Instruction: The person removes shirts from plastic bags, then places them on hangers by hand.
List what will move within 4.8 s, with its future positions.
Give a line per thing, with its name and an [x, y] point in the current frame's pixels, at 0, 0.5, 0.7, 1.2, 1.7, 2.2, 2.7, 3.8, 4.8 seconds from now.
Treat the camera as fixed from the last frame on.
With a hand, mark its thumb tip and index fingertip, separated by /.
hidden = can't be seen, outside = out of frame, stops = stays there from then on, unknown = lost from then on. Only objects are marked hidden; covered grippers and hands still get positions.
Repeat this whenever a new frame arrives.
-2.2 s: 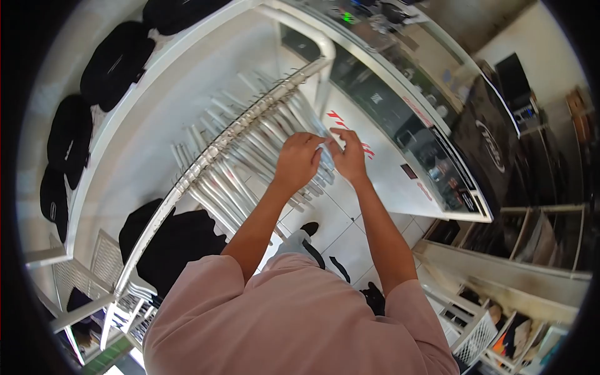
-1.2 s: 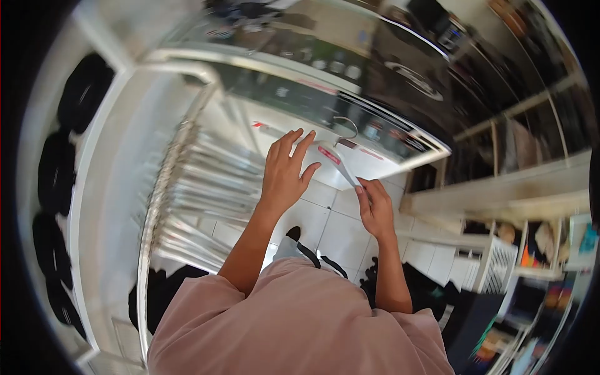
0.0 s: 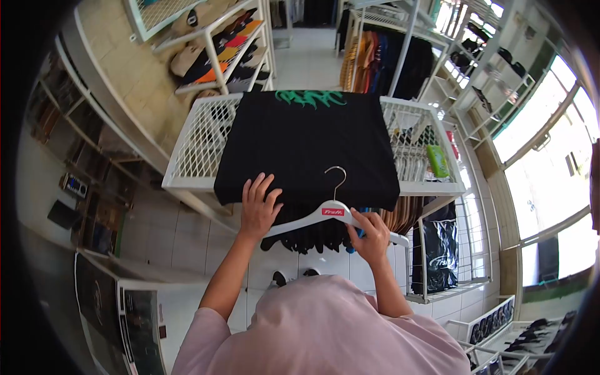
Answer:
white hanger with red label: [333, 212] [324, 219] [322, 222] [319, 222] [319, 219] [289, 235] [349, 203] [346, 189] hidden
left hand: [280, 205]/[279, 191] [274, 205]/[273, 198] [272, 198]/[272, 195] [273, 204]/[269, 198] [261, 205]/[260, 197] [251, 185]/[255, 171] [241, 199]/[252, 180] [262, 171]/[262, 161] [273, 172]/[261, 167]
right hand: [351, 225]/[353, 210] [340, 235]/[344, 220] [338, 238]/[341, 223] [336, 236]/[339, 221] [338, 233]/[338, 218] [312, 244]/[306, 229] [351, 205]/[360, 196] [363, 178]/[360, 170] [323, 176]/[335, 173]

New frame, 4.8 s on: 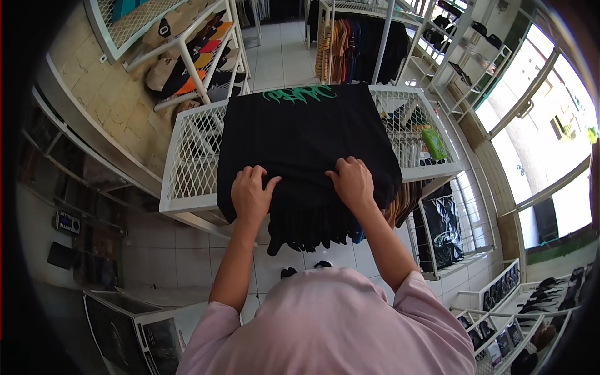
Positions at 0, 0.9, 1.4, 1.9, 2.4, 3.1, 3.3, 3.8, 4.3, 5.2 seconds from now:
black T-shirt with green print: [304, 136] [304, 137] [305, 138] [303, 138] [304, 137] [303, 157] [302, 166] [301, 151] [302, 151] [302, 172]
left hand: [277, 179]/[263, 176] [263, 150]/[260, 139] [262, 145]/[254, 140] [265, 154]/[256, 153] [265, 177]/[256, 164] [245, 226]/[242, 230] [254, 224]/[249, 225] [268, 182]/[254, 168] [268, 184]/[250, 157] [270, 195]/[262, 193]
right hand: [328, 174]/[340, 170] [360, 189]/[359, 176] [357, 177]/[363, 174] [350, 141]/[356, 141] [350, 163]/[359, 146] [369, 203]/[375, 210] [358, 203]/[369, 207] [332, 167]/[346, 161] [338, 162]/[359, 141] [363, 173]/[366, 173]

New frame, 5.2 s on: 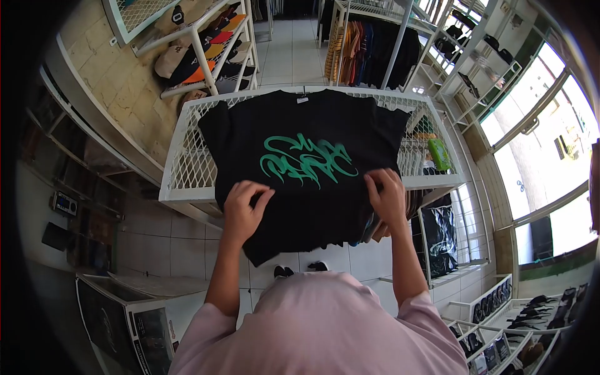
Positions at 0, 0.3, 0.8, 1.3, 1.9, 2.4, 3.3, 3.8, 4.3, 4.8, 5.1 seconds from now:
white hanger with red label: hidden hidden hidden [305, 94] [293, 61] [282, 65] [147, 253] [115, 290] [114, 279] [114, 280] [123, 286]
black T-shirt with green print: [307, 172] [310, 166] [313, 165] [299, 156] [284, 139] [295, 157] [243, 313] [189, 349] [177, 332] [178, 335] [187, 335]
left hand: [273, 193]/[265, 191] [291, 174]/[277, 162] [289, 173]/[279, 159] [286, 172]/[276, 158] [284, 171]/[274, 157] [262, 90]/[255, 66] [158, 287]/[130, 274] [131, 317]/[109, 307] [129, 303]/[110, 293] [126, 304]/[103, 293] [132, 306]/[104, 294]
right hand: [367, 178]/[371, 179] [359, 164]/[367, 161] [337, 130]/[340, 126] [311, 102]/[314, 99] [300, 27]/[300, 25] [293, 8]/[282, 3] [177, 282]/[195, 269] [154, 309]/[167, 304] [153, 287]/[162, 288] [171, 276]/[158, 272] [164, 275]/[150, 280]

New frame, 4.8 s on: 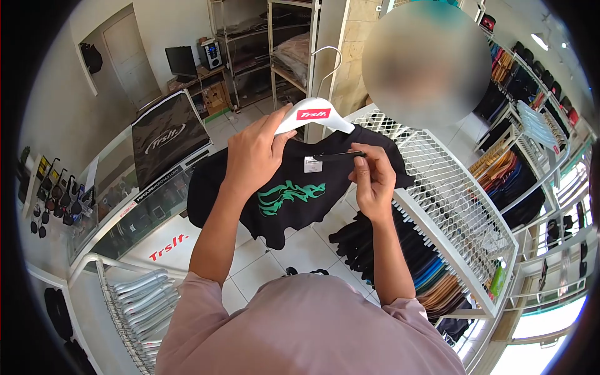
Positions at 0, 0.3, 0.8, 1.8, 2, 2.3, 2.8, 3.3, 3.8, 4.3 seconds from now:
white hanger with red label: [313, 113] [334, 122] [369, 139] [465, 221] [441, 191] [382, 153] [260, 141] [237, 141] [236, 147] [241, 149]
black T-shirt with green print: [292, 192] [306, 198] [335, 208] [449, 260] [435, 240] [388, 214] [291, 199] [265, 195] [260, 193] [269, 195]
green clothes brush: [497, 278] [497, 278] [497, 278] [499, 277] [500, 262] [425, 205] [349, 166] [310, 162] [305, 163] [319, 167]
left hand: [291, 132]/[287, 106] [310, 136]/[309, 105] [342, 149]/[350, 117] [472, 231]/[463, 218] [453, 200]/[440, 188] [399, 157]/[381, 154] [276, 139]/[266, 141] [250, 137]/[245, 140] [248, 145]/[243, 148] [251, 148]/[245, 151]
right hand: [355, 159]/[352, 148] [344, 155]/[338, 145] [396, 177]/[419, 158] [495, 275]/[506, 275] [496, 261]/[509, 262] [415, 211]/[445, 197] [336, 177]/[364, 154] [299, 175]/[316, 150] [295, 174]/[311, 149] [309, 176]/[325, 154]

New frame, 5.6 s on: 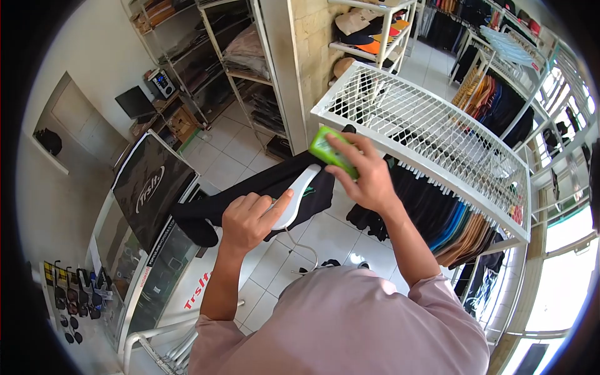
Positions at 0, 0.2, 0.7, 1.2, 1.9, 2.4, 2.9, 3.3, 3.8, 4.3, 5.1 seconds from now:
white hanger with red label: [284, 212] [282, 217] [282, 217] [283, 220] [304, 175] [274, 167] [241, 201] [255, 186] [258, 191] [264, 194] [261, 197]
black T-shirt with green print: [274, 187] [272, 188] [271, 187] [274, 190] [319, 224] [327, 238] [309, 203] [328, 192] [322, 223] [318, 228] [306, 228]
green clothes brush: [334, 153] [377, 128] [378, 130] [375, 142] [359, 192] [315, 206] [341, 136] [279, 242] [354, 150] [333, 172] [324, 151]
left hand: [273, 211]/[288, 192] [273, 211]/[287, 197] [270, 212]/[286, 198] [273, 214]/[291, 197] [317, 192]/[304, 167] [284, 173]/[280, 169] [240, 192]/[248, 199] [253, 177]/[263, 185] [259, 180]/[267, 188] [267, 185]/[274, 192] [277, 194]/[269, 192]
right hand: [330, 171]/[331, 138] [374, 135]/[379, 116] [373, 136]/[378, 116] [370, 150]/[376, 126] [359, 224]/[356, 182] [315, 227]/[320, 187] [341, 144]/[360, 122] [296, 249]/[283, 228] [351, 159]/[378, 130] [334, 185]/[353, 147] [325, 168]/[342, 125]

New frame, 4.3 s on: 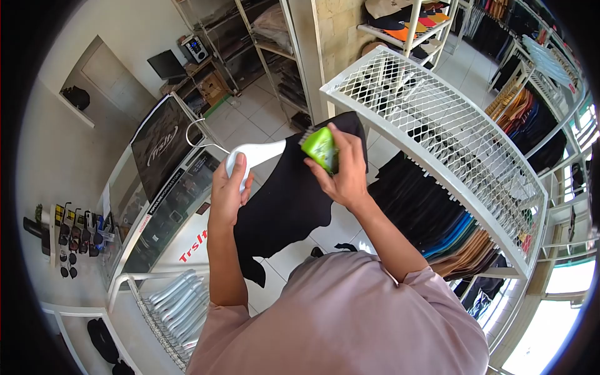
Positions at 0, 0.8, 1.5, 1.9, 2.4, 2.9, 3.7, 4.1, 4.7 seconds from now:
white hanger with red label: [240, 159] [236, 162] [275, 195] [276, 199] [282, 203] [308, 181] [371, 173] [375, 162] [373, 152]
black T-shirt with green print: [286, 202] [273, 198] [303, 186] [308, 180] [315, 175] [332, 191] [368, 212] [362, 199] [350, 187]
green clothes brush: [322, 150] [316, 128] [364, 115] [369, 110] [369, 122] [468, 162] [504, 187] stops
left hand: [241, 151]/[252, 159] [248, 161]/[247, 158] [262, 200]/[278, 172] [266, 198]/[280, 178] [272, 201]/[288, 182] [317, 183]/[316, 170] [365, 187]/[371, 176] [371, 175]/[375, 162] [367, 165]/[370, 154]
right hand: [309, 162]/[331, 125] [304, 144]/[323, 102] [354, 122]/[367, 101] [364, 117]/[375, 97] [360, 131]/[370, 107] [467, 165]/[479, 155] [501, 200]/[516, 193] [363, 205]/[372, 199] [338, 196]/[348, 193]

